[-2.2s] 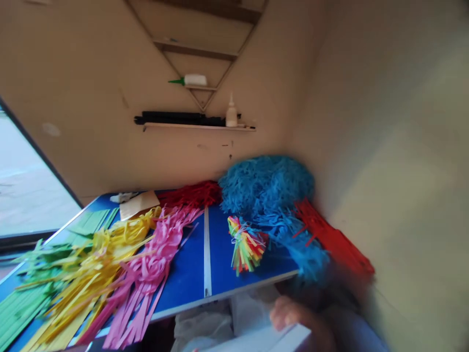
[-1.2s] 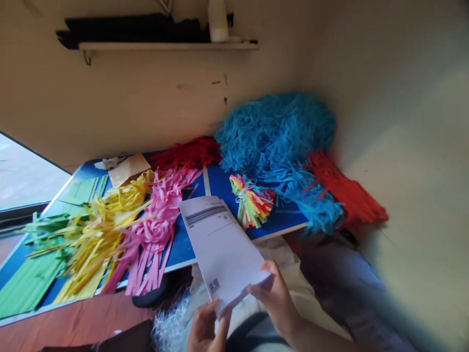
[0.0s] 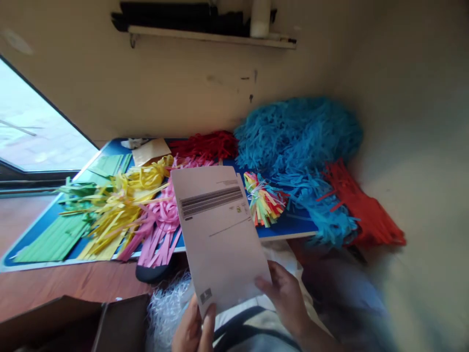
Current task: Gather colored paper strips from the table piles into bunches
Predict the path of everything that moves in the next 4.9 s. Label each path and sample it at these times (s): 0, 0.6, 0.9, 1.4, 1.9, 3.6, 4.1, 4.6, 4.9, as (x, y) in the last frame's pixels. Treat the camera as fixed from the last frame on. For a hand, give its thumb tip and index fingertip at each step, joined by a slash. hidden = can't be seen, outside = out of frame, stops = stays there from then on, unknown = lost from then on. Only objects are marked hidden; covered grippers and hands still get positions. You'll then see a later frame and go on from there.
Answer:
white printed packaging pouch: (218, 238) (255, 311) (271, 282) (259, 274) (249, 273) hidden hidden (254, 277) (268, 277)
brown cardboard sheet: (151, 152) (151, 152) (151, 152) (151, 152) (151, 152) (152, 139) (249, 256) (254, 257) (249, 266)
left hand: (211, 303)/(208, 288) (243, 307)/(240, 310) (239, 264)/(240, 250) (230, 256)/(235, 252) (214, 252)/(218, 246) unknown
right hand: (256, 279)/(259, 264) (270, 327)/(264, 295) (284, 235)/(284, 236) (273, 242)/(276, 243) (265, 243)/(262, 248) (142, 124)/(144, 131) (258, 259)/(252, 256) (272, 238)/(268, 231) (251, 257)/(244, 253)

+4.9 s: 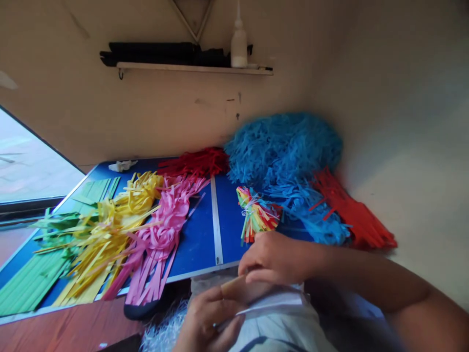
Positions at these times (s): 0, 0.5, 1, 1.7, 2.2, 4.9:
white printed packaging pouch: (267, 304) (262, 304) (260, 297) (238, 270) (241, 271) (203, 228)
brown cardboard sheet: (249, 289) (242, 289) (239, 279) (224, 254) (227, 254) (333, 193)
left hand: (240, 314)/(248, 313) (237, 307)/(242, 317) (232, 296)/(236, 313) (214, 279)/(216, 279) (220, 285)/(220, 282) (212, 261)/(225, 243)
right hand: (248, 283)/(241, 279) (232, 283)/(225, 280) (227, 280)/(227, 277) (231, 274)/(234, 275) (232, 271)/(234, 274) (237, 243)/(236, 251)

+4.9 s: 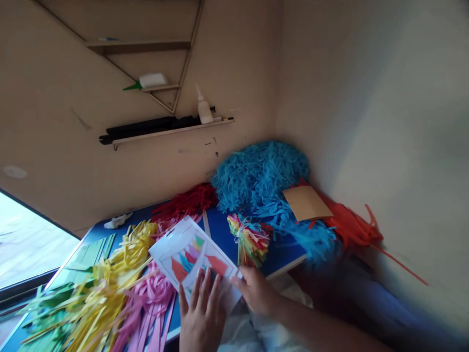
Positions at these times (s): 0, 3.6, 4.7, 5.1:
white printed packaging pouch: (196, 266) (245, 295) (239, 309) (238, 306)
multicolored paper strip bunch: (249, 240) (249, 262) (241, 270) (236, 279)
left hand: (211, 300)/(219, 277) (231, 309)/(231, 304) (207, 320)/(211, 303) (205, 296)/(205, 284)
right hand: (229, 273)/(231, 282) (264, 288)/(258, 263) (257, 274)/(253, 259) (255, 280)/(249, 262)

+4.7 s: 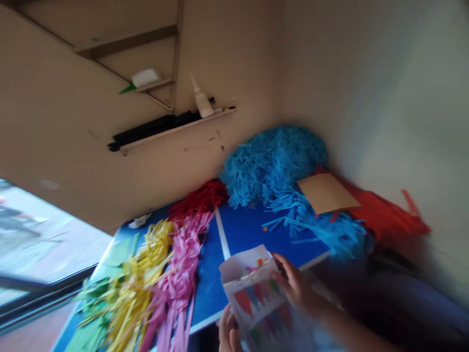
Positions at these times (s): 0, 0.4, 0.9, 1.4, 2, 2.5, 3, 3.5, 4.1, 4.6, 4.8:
white printed packaging pouch: (258, 305) (257, 303) (257, 308) (260, 305) (263, 312) (261, 313) (264, 320) (265, 327) (274, 314) (272, 316) (270, 315)
multicolored paper strip bunch: (258, 267) (253, 276) (250, 272) hidden hidden hidden hidden hidden hidden hidden hidden
left hand: (227, 315)/(231, 296) (223, 293)/(222, 280) (224, 283)/(226, 277) (225, 282)/(223, 269) (226, 283)/(227, 274) (230, 281)/(230, 277) (233, 289)/(234, 284) (236, 299)/(240, 287) (260, 282)/(254, 275) (257, 280)/(261, 266) (256, 281)/(260, 269)
right hand: (275, 272)/(270, 255) (273, 276)/(266, 258) (260, 265)/(258, 263) (260, 264)/(253, 241) (259, 262)/(252, 251) (256, 260)/(256, 259) (254, 272)/(253, 274) (247, 294)/(248, 294) (261, 284)/(260, 272) (265, 284)/(270, 285) (264, 286)/(269, 285)

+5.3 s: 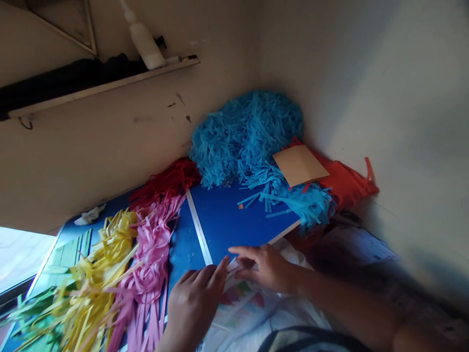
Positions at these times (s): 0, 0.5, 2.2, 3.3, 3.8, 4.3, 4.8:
white printed packaging pouch: (238, 301) (242, 288) hidden (250, 303) (253, 295) (255, 287) (262, 296)
brown cardboard sheet: (301, 165) (301, 165) (268, 258) (236, 275) (252, 250) (316, 164) (316, 164)
left hand: (223, 275)/(228, 259) (231, 272)/(237, 264) unknown
right hand: (233, 277)/(227, 252) (238, 285)/(227, 254) (272, 234)/(260, 230) (231, 282)/(235, 283) (266, 228)/(253, 193) (277, 241)/(280, 177) (257, 285)/(247, 210)

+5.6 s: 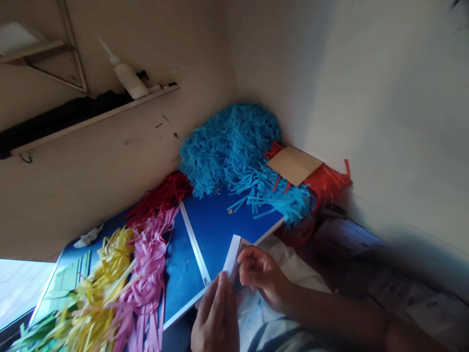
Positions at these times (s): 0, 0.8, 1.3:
right hand: (241, 282)/(242, 265) (238, 273)/(245, 270) (234, 270)/(245, 267)

